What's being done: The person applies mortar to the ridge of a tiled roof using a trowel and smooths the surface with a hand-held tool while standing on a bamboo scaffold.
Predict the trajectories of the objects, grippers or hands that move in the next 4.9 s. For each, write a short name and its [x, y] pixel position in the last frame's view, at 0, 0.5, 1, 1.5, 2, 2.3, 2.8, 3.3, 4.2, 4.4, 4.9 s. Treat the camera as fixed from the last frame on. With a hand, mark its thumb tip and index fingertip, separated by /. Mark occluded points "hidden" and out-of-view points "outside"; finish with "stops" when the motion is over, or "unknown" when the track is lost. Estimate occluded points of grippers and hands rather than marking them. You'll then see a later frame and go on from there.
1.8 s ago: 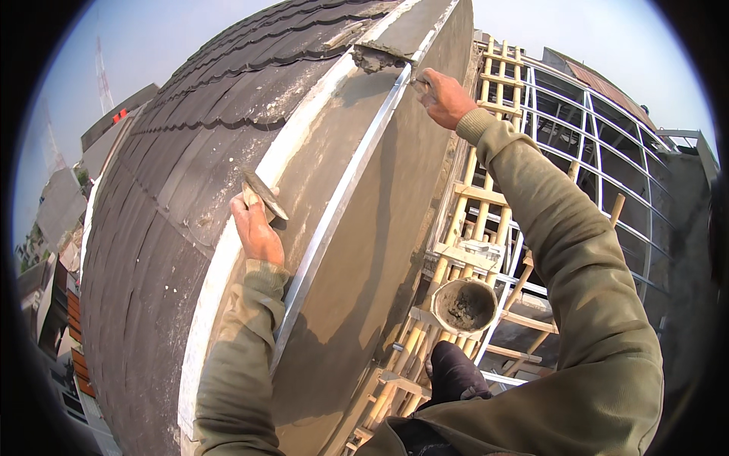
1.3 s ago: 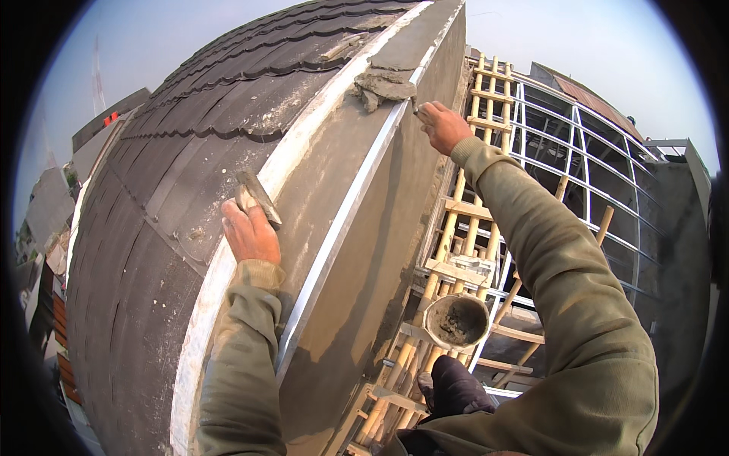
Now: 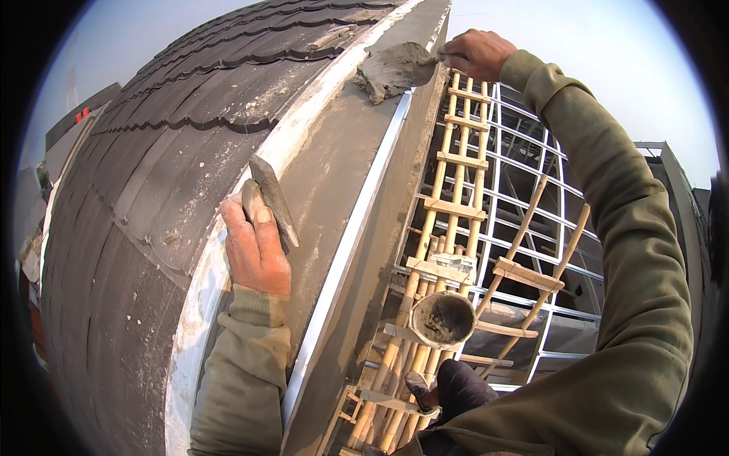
metal trowel with rounded blade: [408, 64] [395, 61] [380, 60] [404, 77] [407, 51] [387, 55] [392, 70] [405, 46] [378, 70] [391, 88] [421, 50]
right hand: [448, 57]/[446, 49] [426, 49]/[437, 58] [406, 39]/[415, 52] [441, 60]/[441, 56] [442, 48]/[446, 53] [411, 42]/[417, 40] [429, 55]/[439, 61] [432, 45]/[433, 42] [413, 57]/[422, 60] [430, 65]/[431, 64] [446, 49]/[448, 48]

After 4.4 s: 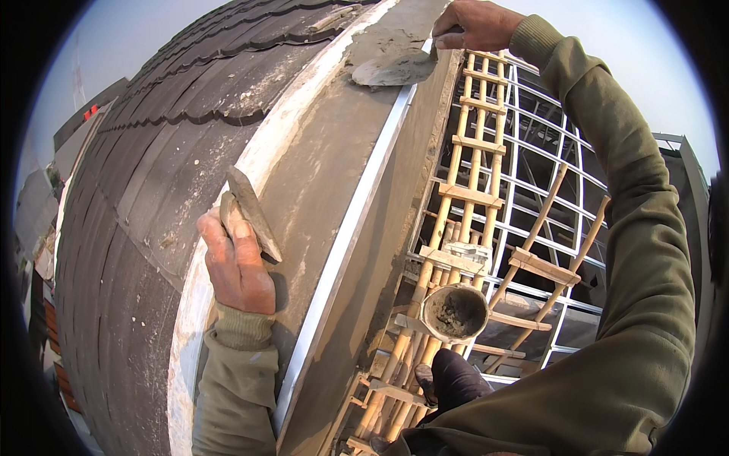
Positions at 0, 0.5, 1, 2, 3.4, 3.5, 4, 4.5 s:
metal trowel with rounded blade: [398, 70] [432, 27] [385, 32] [398, 62] [425, 35] [422, 37] [404, 52] [416, 30]
right hand: [442, 43]/[443, 42] [461, 25]/[463, 25] [414, 23]/[413, 26] [445, 44]/[450, 37] [453, 22]/[464, 31] [453, 22]/[465, 32] [447, 39]/[449, 35] [435, 17]/[439, 20]

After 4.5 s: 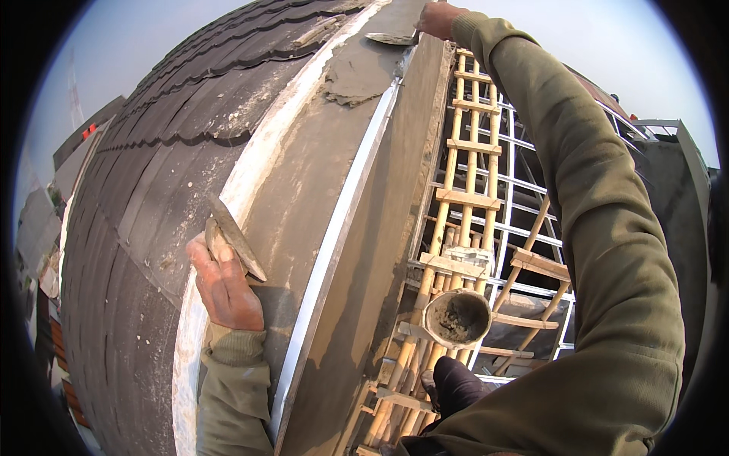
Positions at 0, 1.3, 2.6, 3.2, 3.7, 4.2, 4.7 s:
metal trowel with rounded blade: [393, 39] [445, 123] [301, 197] [382, 253] [390, 36] [374, 33] [358, 46]
rectangular wooden plastering float: [233, 237] [228, 230] [297, 257] [265, 223] [270, 224] [277, 236] [269, 240]
left hand: [221, 247]/[227, 224] [212, 240]/[216, 216] [254, 272]/[305, 239] [256, 251]/[269, 211] [255, 245]/[261, 206] [260, 247]/[264, 212] [252, 256]/[259, 218]
right hand: [411, 23]/[416, 26] [506, 154]/[497, 186] [361, 274]/[357, 250] [448, 287]/[449, 272] [427, 62]/[437, 75] [392, 19]/[405, 28] [385, 29]/[399, 39]

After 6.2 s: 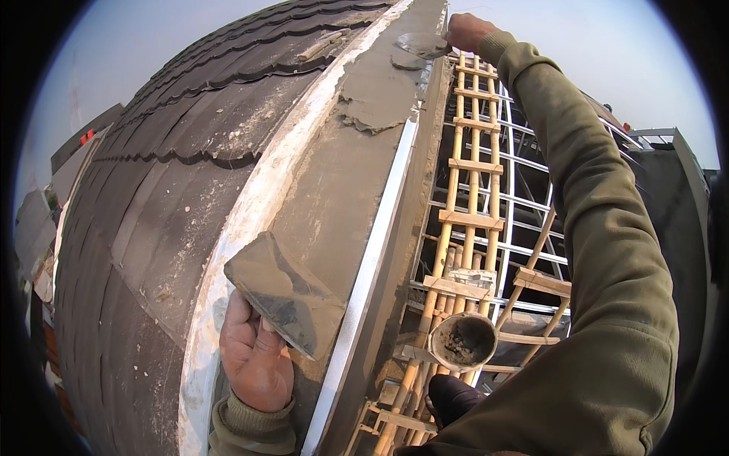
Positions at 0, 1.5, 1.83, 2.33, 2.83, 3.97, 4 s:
metal trowel with rounded blade: [425, 47] [440, 100] [380, 82] [464, 138] [280, 179] [239, 214] [240, 215]
rectangular wooden plastering float: [285, 294] [286, 282] [288, 288] outside outside [175, 366] [175, 366]
left hand: [273, 318]/[266, 270] [270, 301]/[268, 256] [274, 309]/[271, 258] outside outside [200, 382]/[168, 377] [200, 383]/[169, 377]
right hand: [442, 30]/[455, 37] [482, 110]/[476, 135] [418, 69]/[437, 88] [501, 116]/[509, 119] [332, 202]/[327, 210] [266, 218]/[287, 222] [265, 218]/[286, 222]

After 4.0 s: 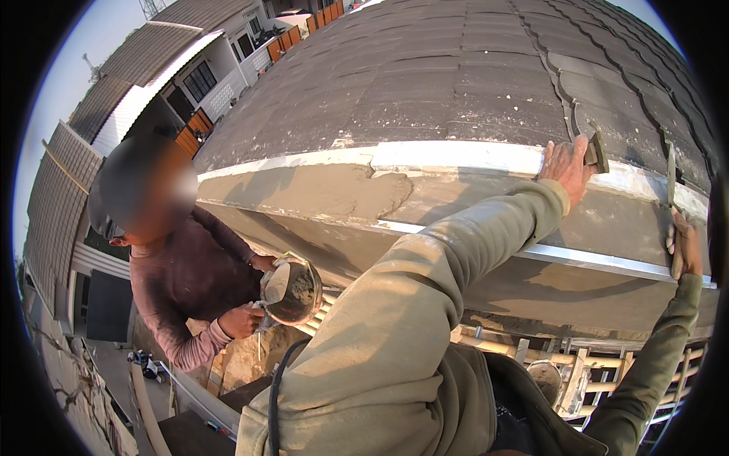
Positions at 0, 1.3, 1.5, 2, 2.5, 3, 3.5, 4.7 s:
metal trowel with rounded blade: [672, 188] [673, 184] [674, 184] [677, 187] [680, 191] hidden [524, 419] [524, 371]
rectangular wooden plastering float: [596, 150] [590, 142] [591, 144] [591, 143] [590, 141] [545, 128] hidden hidden
left hand: [589, 171]/[580, 143] [586, 163]/[570, 144] [586, 163]/[569, 143] [587, 163]/[569, 144] [586, 160]/[568, 141] [553, 145]/[530, 129] [560, 179]/[540, 165] [569, 314]/[561, 302]

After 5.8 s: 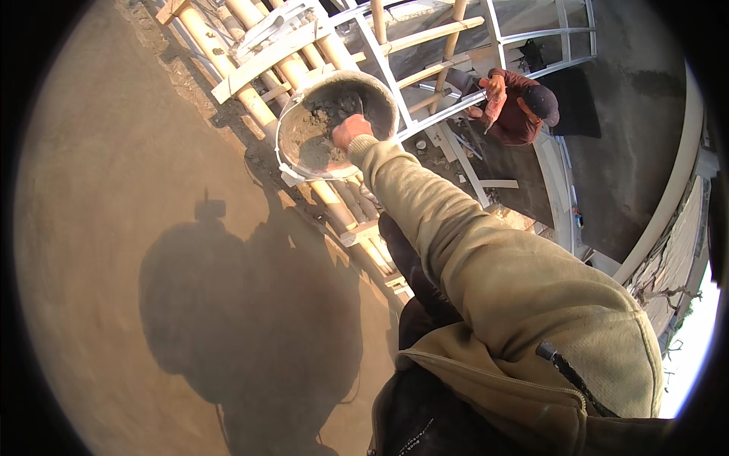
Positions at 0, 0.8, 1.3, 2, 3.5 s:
metal trowel with rounded blade: [349, 108] [340, 128] [325, 128] [295, 184] hidden
left hand: [212, 317]/[222, 311] [221, 339]/[230, 331] [221, 354]/[229, 344] outside outside
right hand: [340, 130]/[348, 132] [342, 134]/[342, 140] [344, 139]/[341, 143] [391, 214]/[359, 195] unknown

